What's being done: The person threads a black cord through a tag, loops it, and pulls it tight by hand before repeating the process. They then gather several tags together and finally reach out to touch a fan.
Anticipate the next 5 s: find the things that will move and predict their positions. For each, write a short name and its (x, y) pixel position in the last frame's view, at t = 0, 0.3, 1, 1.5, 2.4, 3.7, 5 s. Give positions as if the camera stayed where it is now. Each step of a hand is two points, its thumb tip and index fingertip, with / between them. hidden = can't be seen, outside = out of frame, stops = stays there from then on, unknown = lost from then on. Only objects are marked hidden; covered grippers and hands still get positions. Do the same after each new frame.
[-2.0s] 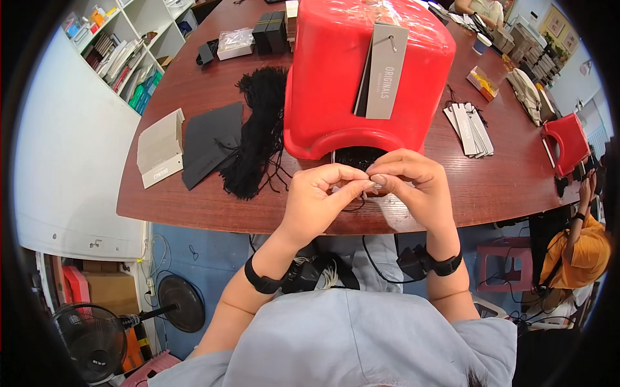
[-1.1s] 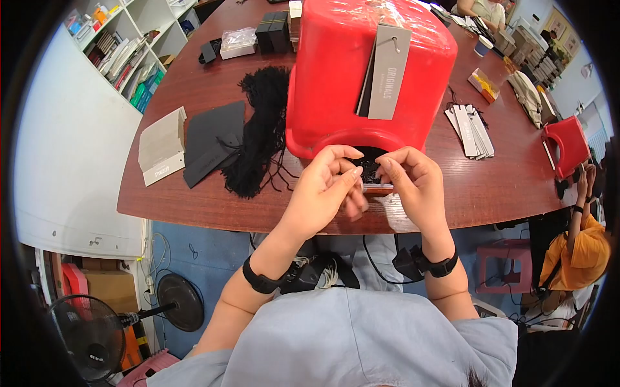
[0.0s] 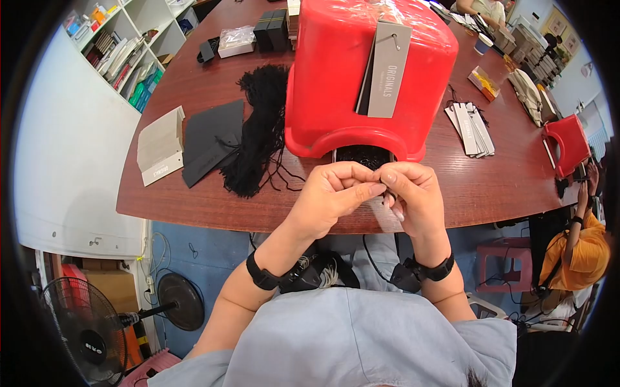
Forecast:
black cord: (383, 190) (380, 180) (376, 167) (382, 176) (378, 178) (384, 159) (441, 65)
left hand: (376, 184)/(381, 183) (369, 182)/(376, 181) (366, 173)/(371, 166) (366, 178)/(371, 170) (353, 181)/(355, 170) (402, 157)/(401, 146) (384, 86)/(355, 88)
right hand: (388, 175)/(377, 171) (391, 180)/(386, 165) (382, 174)/(382, 166) (384, 178)/(372, 173) (398, 182)/(394, 190) (408, 166)/(389, 168) (466, 59)/(448, 78)

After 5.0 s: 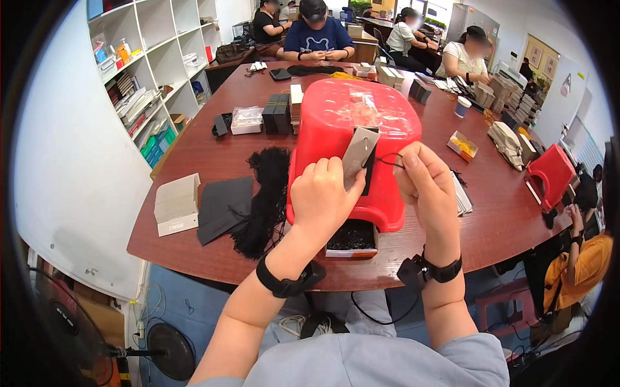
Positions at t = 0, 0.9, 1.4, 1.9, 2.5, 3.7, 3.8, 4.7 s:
black cord: (390, 160) (388, 154) (384, 152) (385, 153) (386, 154) (385, 158) (387, 158) (385, 175)
gray ORIGINALS tag: (356, 158) (357, 159) (365, 158) (358, 159) (351, 157) (352, 158) (353, 162) (367, 181)
left hand: (360, 173)/(339, 177) (361, 178)/(338, 184) (377, 166)/(350, 157) (370, 172)/(342, 167) (359, 171)/(345, 164) (339, 173)/(337, 154) (349, 181)/(341, 162) (364, 183)/(369, 161)

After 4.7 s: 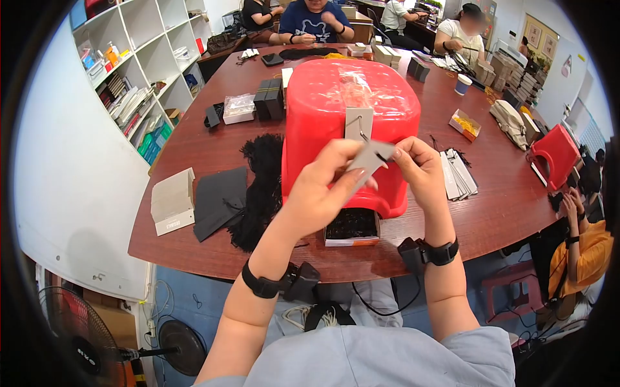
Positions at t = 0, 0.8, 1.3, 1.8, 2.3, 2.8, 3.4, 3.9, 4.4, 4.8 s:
black cord: (384, 159) (380, 198) (363, 228) (359, 253) (379, 226) (383, 226) (400, 219) (400, 192) hidden hidden
gray ORIGINALS tag: (363, 166) (363, 217) (354, 225) (350, 250) (345, 253) (336, 264) (334, 273) (391, 233) (448, 176) (448, 176)
left hand: (359, 170)/(364, 145) (350, 227)/(363, 205) (349, 232)/(363, 210) (345, 256)/(357, 238) (341, 256)/(354, 237) (348, 250)/(355, 235) (344, 264)/(352, 251) (389, 222)/(387, 206) (293, 234)/(292, 227) (296, 247)/(292, 243)
right hand: (393, 148)/(393, 157) (390, 122)/(375, 141) (408, 178)/(377, 213) (386, 196)/(368, 214) (402, 200)/(395, 211) (370, 238)/(363, 202) (444, 180)/(454, 184) (393, 254)/(390, 265) (464, 181)/(469, 183) (427, 216)/(426, 211)

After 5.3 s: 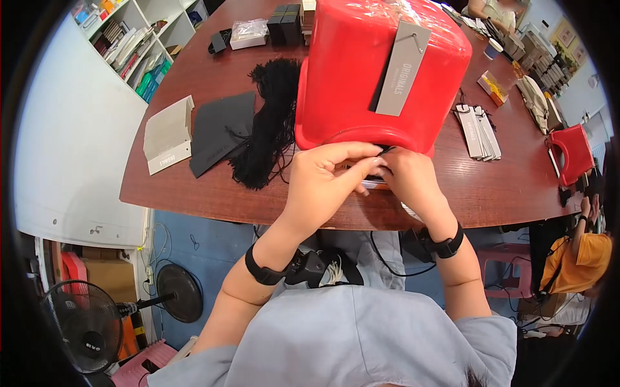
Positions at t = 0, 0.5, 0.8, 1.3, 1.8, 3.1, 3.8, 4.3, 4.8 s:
black cord: (339, 166) (305, 153) (308, 154) (310, 154) (313, 156) (390, 198) (368, 194) (354, 186) (401, 185)
left hand: (369, 161)/(373, 149) (371, 157)/(374, 152) (369, 155)/(370, 150) (366, 163)/(368, 159) (371, 163)/(371, 158) (376, 203)/(383, 202) (349, 154)/(359, 146) (340, 135)/(350, 132) (388, 192)/(395, 187)
right hand: (382, 170)/(384, 167) (396, 155)/(392, 149) (393, 158)/(392, 150) (388, 157)/(388, 155) (392, 157)/(389, 159) (412, 188)/(407, 183) (372, 224)/(372, 212) (366, 244)/(364, 239) (422, 181)/(412, 168)

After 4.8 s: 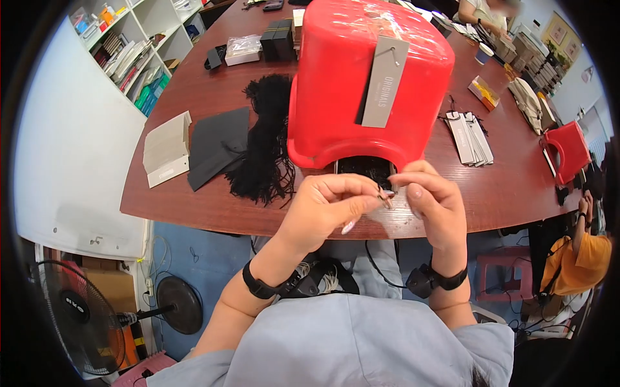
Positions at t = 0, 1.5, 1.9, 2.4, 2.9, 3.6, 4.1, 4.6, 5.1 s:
black cord: (385, 193) (387, 181) (380, 205) (383, 198) (363, 191) (387, 192) (383, 183) stops
left hand: (372, 201)/(379, 196) (376, 195)/(378, 187) (374, 205)/(380, 189) (374, 205)/(379, 201) (373, 194)/(372, 185) (371, 187)/(379, 183) (372, 189)/(376, 177) (368, 189)/(372, 177) (367, 190)/(371, 181)
right hand: (405, 189)/(396, 177) (405, 180)/(409, 174) (386, 191)/(383, 190) (391, 180)/(382, 174) (378, 188)/(385, 178) (405, 173)/(398, 158) (394, 181)/(380, 175) (390, 185)/(384, 185) (415, 171)/(416, 165)

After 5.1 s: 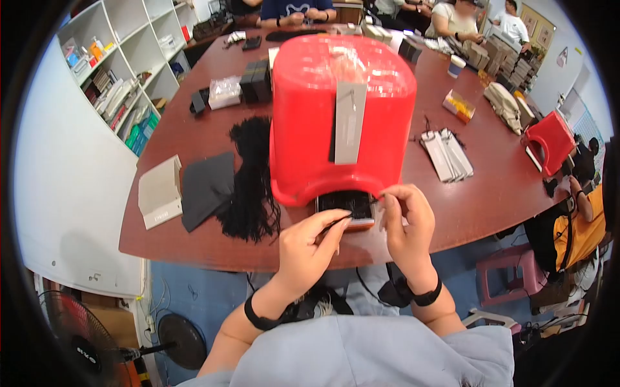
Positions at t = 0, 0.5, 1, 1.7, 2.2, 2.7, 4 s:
black cord: (355, 212) (371, 201) (376, 184) (384, 155) (373, 129) (373, 132) (398, 149)
gray ORIGINALS tag: (350, 123) (350, 123) (350, 123) (351, 122) (350, 125) (347, 127) (339, 203)
left hand: (342, 223)/(345, 214) (366, 215)/(367, 209) (375, 225)/(374, 222) (358, 124)/(341, 79) (350, 127)/(342, 119) (348, 125)/(344, 120) (335, 205)/(339, 190)
right hand: (386, 200)/(386, 195) (380, 204)/(361, 194) (374, 198)/(355, 199) (395, 163)/(380, 159) (386, 136)/(370, 142) (380, 140)/(366, 138) (474, 117)/(459, 101)

